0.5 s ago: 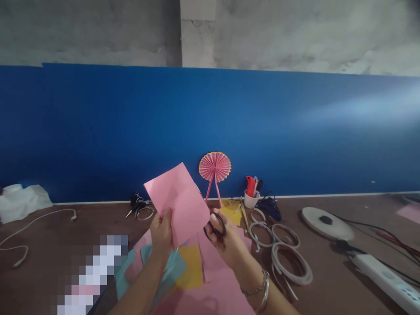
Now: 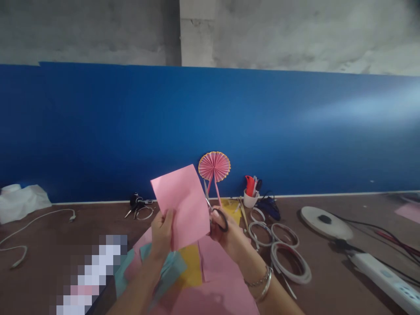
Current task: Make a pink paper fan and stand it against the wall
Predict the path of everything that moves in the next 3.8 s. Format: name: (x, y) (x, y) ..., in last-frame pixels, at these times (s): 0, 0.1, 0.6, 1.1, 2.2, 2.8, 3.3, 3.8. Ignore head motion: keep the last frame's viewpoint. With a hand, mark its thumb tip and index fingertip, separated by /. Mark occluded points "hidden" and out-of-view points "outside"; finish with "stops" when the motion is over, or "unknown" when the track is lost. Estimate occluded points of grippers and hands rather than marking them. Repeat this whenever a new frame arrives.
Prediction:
pink paper sheet: (182, 206) (185, 207) (189, 210) (188, 210) (194, 217) (195, 218) (198, 220) (200, 222)
black-handled scissors: (213, 214) (214, 212) (215, 208) (215, 209) (217, 205) (218, 205) stops
left hand: (173, 209)/(174, 213) (177, 211)/(179, 214) (183, 214)/(184, 221) (180, 212)/(183, 216) (191, 217)/(192, 221) (190, 217)/(192, 220) unknown
right hand: (213, 212)/(213, 216) (214, 210)/(212, 215) (216, 208)/(214, 213) (214, 212)/(214, 215) (218, 207)/(216, 211) (217, 209)/(218, 211) (219, 207)/(218, 209) (220, 206)/(221, 209)

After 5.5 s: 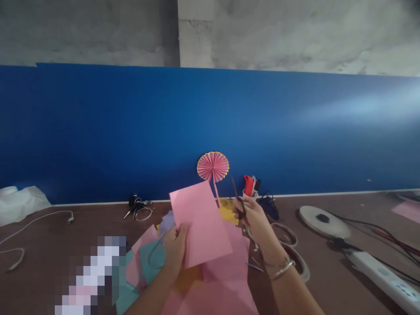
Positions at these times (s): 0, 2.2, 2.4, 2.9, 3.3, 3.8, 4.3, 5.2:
pink paper sheet: (200, 223) (215, 159) (207, 174) (214, 229) (202, 239) (204, 265) (207, 258) (211, 277)
black-handled scissors: (238, 198) hidden hidden hidden (246, 249) stops
left hand: (189, 222)/(188, 233) (250, 276)/outside (229, 256)/(260, 290) (184, 226)/(190, 226) (181, 234)/(179, 231) (196, 247)/(196, 231) (188, 242)/(191, 233) (215, 298)/(216, 258)
right hand: (233, 200)/(236, 203) (211, 178)/(210, 176) (210, 185)/(209, 184) (224, 222)/(226, 225) (217, 237)/(219, 239) (214, 255)/(200, 242) (223, 235)/(224, 215) (222, 254)/(215, 242)

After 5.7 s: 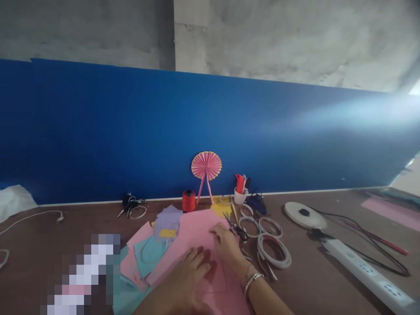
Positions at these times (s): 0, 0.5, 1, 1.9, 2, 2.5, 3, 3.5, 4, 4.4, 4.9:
pink paper sheet: (201, 254) (200, 252) (201, 264) (203, 278) stops
thin white tape roll: (249, 227) (249, 227) (249, 227) (249, 227) (249, 227) (249, 227) (247, 212) (234, 214) (212, 230) (206, 238) (205, 241)
left hand: outside/(214, 263) (210, 292)/(204, 288) (216, 300)/(214, 267) (201, 281)/(210, 263) (202, 283)/(211, 265) (204, 276)/(211, 266) (204, 275)/(212, 260) (203, 283)/(209, 262) (193, 250)/(198, 238) (194, 259)/(199, 239) (193, 256)/(197, 241)
right hand: (216, 235)/(208, 234) (216, 236)/(206, 233) (213, 237)/(204, 236) (226, 233)/(223, 232) (223, 235)/(221, 237) (239, 231)/(236, 229) (246, 220)/(243, 218) (238, 207)/(236, 216) (211, 241)/(211, 246) (204, 254)/(203, 256) (202, 259)/(199, 264)

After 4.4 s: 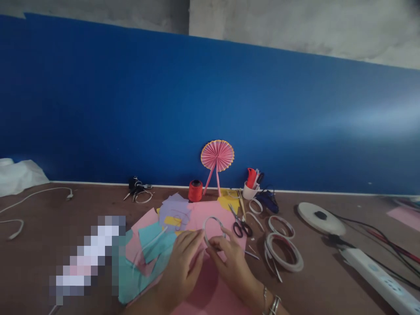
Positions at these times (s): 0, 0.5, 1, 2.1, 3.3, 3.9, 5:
thin white tape roll: (214, 233) (213, 236) (212, 237) (232, 223) (233, 219) (236, 217) (255, 223)
left hand: (199, 252)/(206, 233) (199, 249)/(204, 235) (199, 248)/(201, 251) (175, 220)/(168, 216) (174, 220)/(168, 219) (174, 220)/(169, 220) (178, 219)/(176, 213)
right hand: (210, 248)/(209, 250) (207, 252)/(204, 257) (206, 252)/(204, 258) (235, 229)/(229, 228) (237, 226)/(230, 226) (239, 226)/(231, 224) (232, 241)/(232, 244)

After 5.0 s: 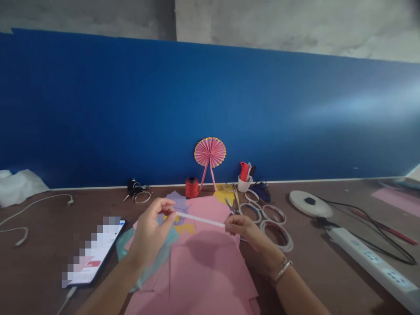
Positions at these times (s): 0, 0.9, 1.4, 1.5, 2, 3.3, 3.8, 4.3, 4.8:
white tape strip: (200, 220) (201, 239) stops
left hand: (174, 213)/(173, 208) (174, 243)/(175, 237) (174, 245)/(176, 237) (173, 245)/(176, 238) (172, 245)/(175, 237) (169, 251)/(177, 238) (168, 251)/(177, 239) (169, 250)/(177, 239) (170, 247)/(176, 238)
right hand: (226, 229)/(227, 232) (226, 230)/(222, 225) stops

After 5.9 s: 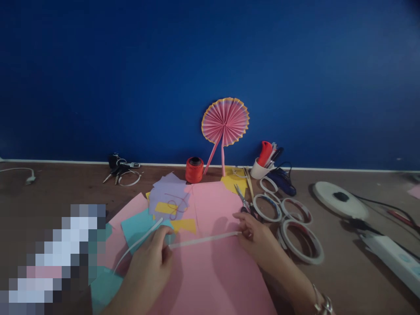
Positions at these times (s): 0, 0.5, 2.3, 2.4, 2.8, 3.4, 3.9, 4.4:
left hand: (160, 250)/(172, 237) (161, 250)/(171, 239) (174, 243)/(171, 234) (173, 242)/(171, 234) (171, 242)/(170, 233) (170, 247)/(169, 234) (167, 249)/(169, 233) (160, 253)/(168, 235)
right hand: (241, 235)/(232, 219) (242, 238)/(236, 234) (235, 228)/(238, 234) unknown

